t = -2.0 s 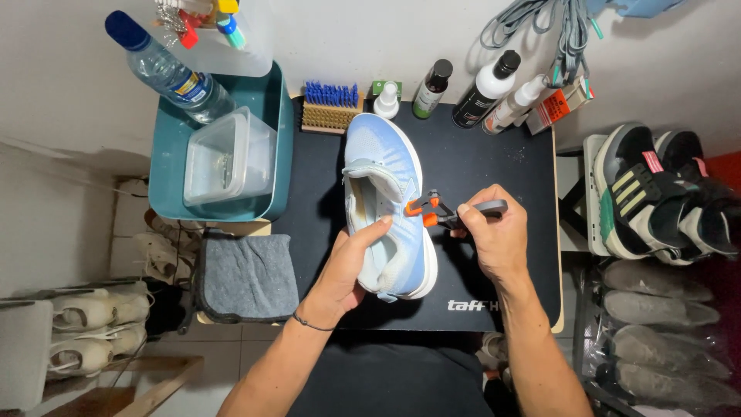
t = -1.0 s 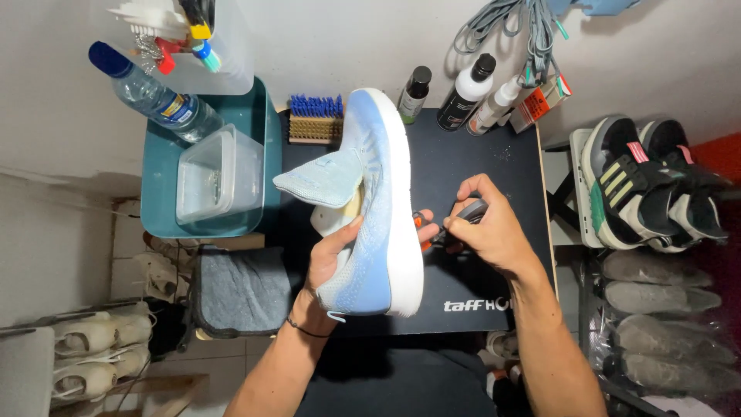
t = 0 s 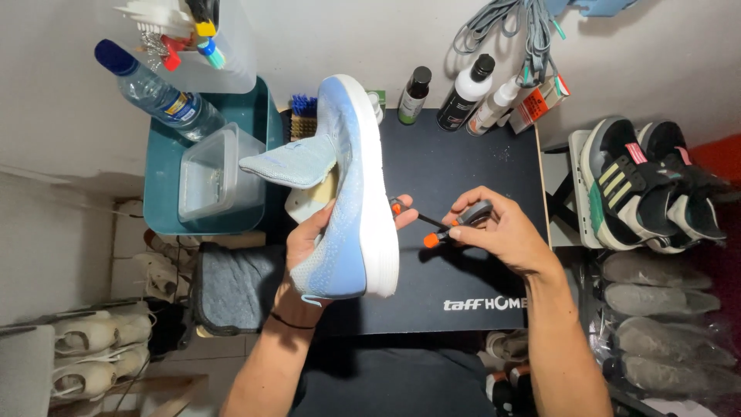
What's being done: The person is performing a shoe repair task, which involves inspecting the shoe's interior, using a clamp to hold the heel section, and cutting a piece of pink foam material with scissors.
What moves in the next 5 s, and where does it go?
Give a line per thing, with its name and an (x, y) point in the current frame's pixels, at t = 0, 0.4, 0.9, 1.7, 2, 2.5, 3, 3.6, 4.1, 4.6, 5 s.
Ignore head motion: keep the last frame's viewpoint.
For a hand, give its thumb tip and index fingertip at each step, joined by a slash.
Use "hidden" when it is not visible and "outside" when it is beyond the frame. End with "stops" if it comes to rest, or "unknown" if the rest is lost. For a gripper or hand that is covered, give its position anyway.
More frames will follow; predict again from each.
light blue sneaker: (345, 191) (357, 190) (377, 196) (385, 205) stops
gray and orange bar clamp: (449, 225) (470, 205) (432, 234) (436, 232) (433, 234) (435, 238) (425, 235) stops
small orange clamp pad: (432, 240) (448, 225) (441, 230) (429, 238) hidden hidden hidden hidden hidden hidden hidden
left hand: (339, 190)/(388, 183) (362, 216)/(362, 209) (381, 218)/(384, 211) (384, 225)/(391, 210) (384, 228)/(395, 220) (390, 234)/(400, 224) (390, 223)/(397, 212) (395, 221)/(397, 207) stops
right hand: (450, 236)/(455, 212) (473, 224)/(485, 212) (444, 238)/(455, 227) (444, 241)/(453, 228) (442, 242)/(451, 230) (441, 246)/(448, 234) (448, 233)/(434, 226) (433, 231)/(437, 239) (434, 233)/(437, 238) (442, 237)/(443, 242) (441, 221)/(445, 239)

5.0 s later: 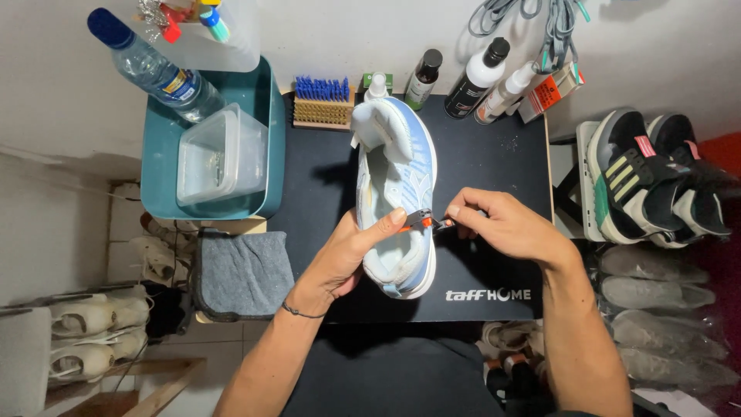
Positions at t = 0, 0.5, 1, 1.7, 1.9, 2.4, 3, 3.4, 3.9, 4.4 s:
light blue sneaker: (396, 197) (401, 199) (407, 198) (414, 196) (411, 194) (410, 195) (417, 197) (413, 193) (415, 196) (415, 200)
gray and orange bar clamp: (432, 220) (434, 224) (440, 225) (451, 235) (451, 237) (449, 239) (455, 247) (450, 232) (444, 242) (444, 254)
left hand: (410, 210)/(410, 193) (418, 214)/(416, 198) (424, 219)/(418, 199) (445, 223)/(421, 187) (448, 225)/(424, 184) (436, 219)/(419, 192) (437, 225)/(419, 192) (431, 225)/(415, 191) (427, 212)/(417, 187) (438, 219)/(424, 198)
right hand: (449, 209)/(453, 228) (454, 193)/(479, 234) (455, 196)/(477, 237) (461, 202)/(468, 228) (458, 199)/(469, 231) (456, 201)/(470, 232) (469, 208)/(481, 233) (468, 203)/(479, 238) (459, 201)/(480, 230) (463, 202)/(484, 227)

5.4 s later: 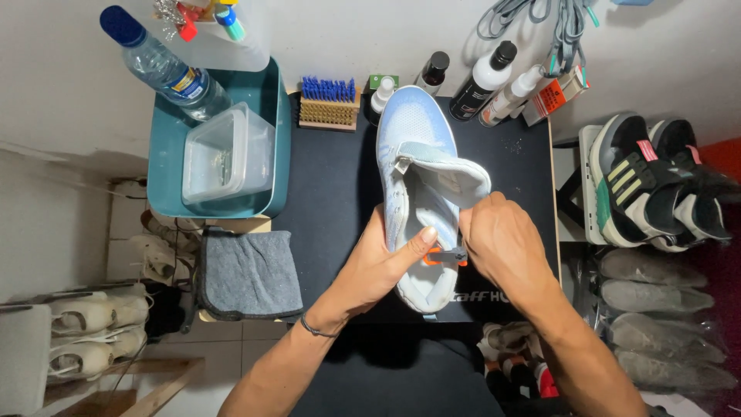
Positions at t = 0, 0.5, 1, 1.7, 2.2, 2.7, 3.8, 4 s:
light blue sneaker: (421, 197) (421, 195) (395, 186) (395, 186) (396, 185) (396, 184) (404, 179) (409, 183)
gray and orange bar clamp: (452, 256) (446, 257) (443, 222) (443, 220) (444, 218) (448, 221) (451, 218) (457, 220)
left hand: (442, 231)/(421, 198) (438, 243)/(425, 196) (409, 222)/(405, 198) (405, 217)/(405, 199) (409, 217)/(407, 198) (412, 222)/(405, 197) (423, 221)/(410, 187) (423, 222)/(415, 194)
right hand: (476, 214)/(487, 233) (479, 212)/(487, 233) (471, 198)/(493, 224) (478, 187)/(478, 219) (469, 194)/(481, 218) (479, 193)/(479, 226) (478, 192)/(485, 218) (478, 193)/(491, 219)

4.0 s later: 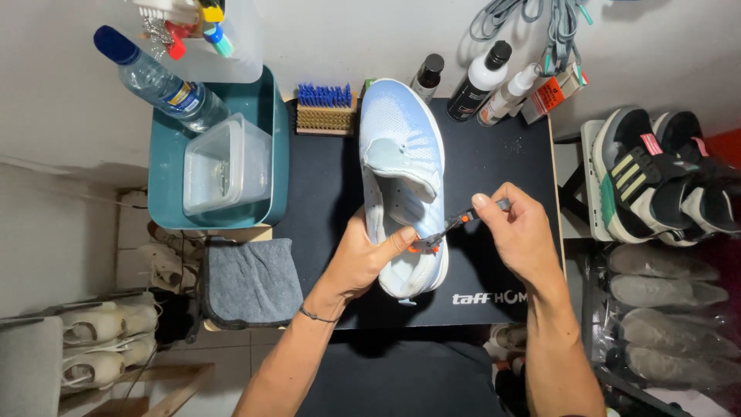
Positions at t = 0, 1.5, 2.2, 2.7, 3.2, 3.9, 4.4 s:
light blue sneaker: (404, 189) (400, 196) (397, 194) (390, 197) (373, 204) (369, 221) (384, 231)
gray and orange bar clamp: (455, 224) (455, 233) (455, 234) (450, 227) (475, 203) (481, 193) (472, 184)
left hand: (419, 228)/(410, 200) (431, 235)/(405, 192) (419, 231)/(404, 198) (416, 224)/(394, 191) (397, 223)/(371, 201) (373, 242)/(321, 217) (445, 219)/(445, 165)
right hand: (475, 196)/(489, 222) (470, 211)/(492, 225) (475, 215)/(501, 229) (470, 199)/(477, 221) (505, 178)/(495, 208) (519, 169)/(502, 199) (507, 159)/(488, 194)

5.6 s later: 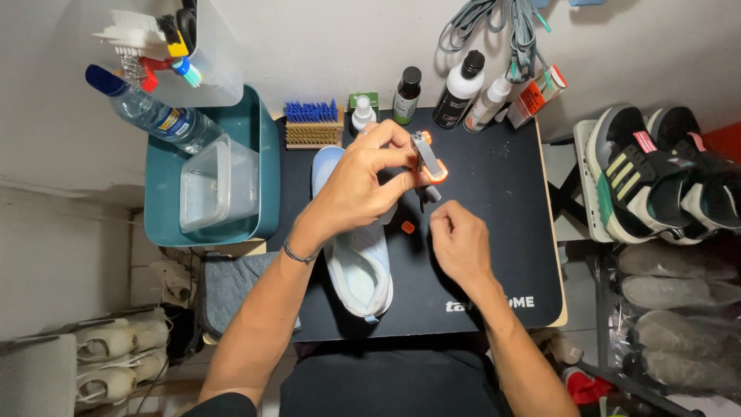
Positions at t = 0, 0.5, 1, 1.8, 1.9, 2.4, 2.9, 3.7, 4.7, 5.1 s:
gray and orange bar clamp: (426, 170) (423, 161) (431, 167) (425, 168) (425, 168) (425, 168) (437, 165) (422, 165) (438, 155) (445, 155)
small orange clamp pad: (408, 227) (431, 207) (459, 183) (452, 183) (451, 183) (463, 182) (458, 184) (462, 180) (461, 177) (455, 185)
left hand: (433, 177)/(430, 178) (423, 158)/(412, 165) (431, 166)/(421, 173) (430, 169)/(422, 179) (428, 169)/(421, 179) (429, 166)/(424, 178) (433, 175)/(429, 181) (426, 165)/(425, 170) (435, 166)/(430, 173) (441, 176)/(433, 183)
right hand: (439, 216)/(437, 224) (437, 210)/(426, 211) (463, 189)/(460, 171) (456, 186)/(453, 172) (454, 185)/(452, 174) (472, 173)/(463, 177) (462, 171)/(466, 196) (466, 166)/(462, 190) (461, 182)/(466, 167) (454, 191)/(460, 174)

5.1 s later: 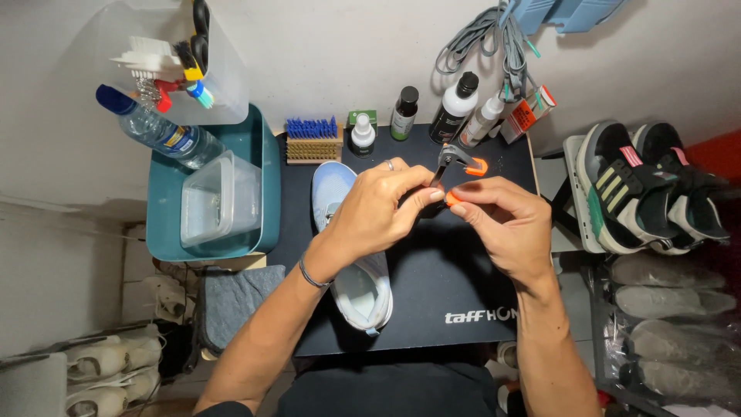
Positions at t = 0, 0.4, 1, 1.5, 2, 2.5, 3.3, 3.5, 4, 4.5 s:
gray and orange bar clamp: (443, 171) (441, 172) (425, 191) (426, 191) (430, 192) (446, 170) (433, 203) (433, 206) (435, 196) (453, 224)
small orange clamp pad: (453, 199) (448, 199) (448, 188) (448, 186) (451, 188) (462, 190) (449, 172) (445, 175) (440, 175) (449, 197)
left hand: (440, 191)/(432, 198) (438, 192)/(431, 196) (432, 170)/(437, 175) (432, 170)/(438, 176) (436, 172)/(441, 177) (442, 184)/(443, 183) (436, 176)/(440, 177) (435, 179)/(435, 179) (450, 197)/(446, 195) (427, 234)/(429, 203)
right hand: (451, 205)/(457, 189) (447, 206)/(453, 192) (447, 193)/(448, 174) (457, 184)/(448, 178) (460, 188)/(453, 180) (476, 187)/(474, 178) (437, 232)/(463, 187) (448, 232)/(460, 190) (450, 238)/(451, 230) (432, 244)/(430, 233)

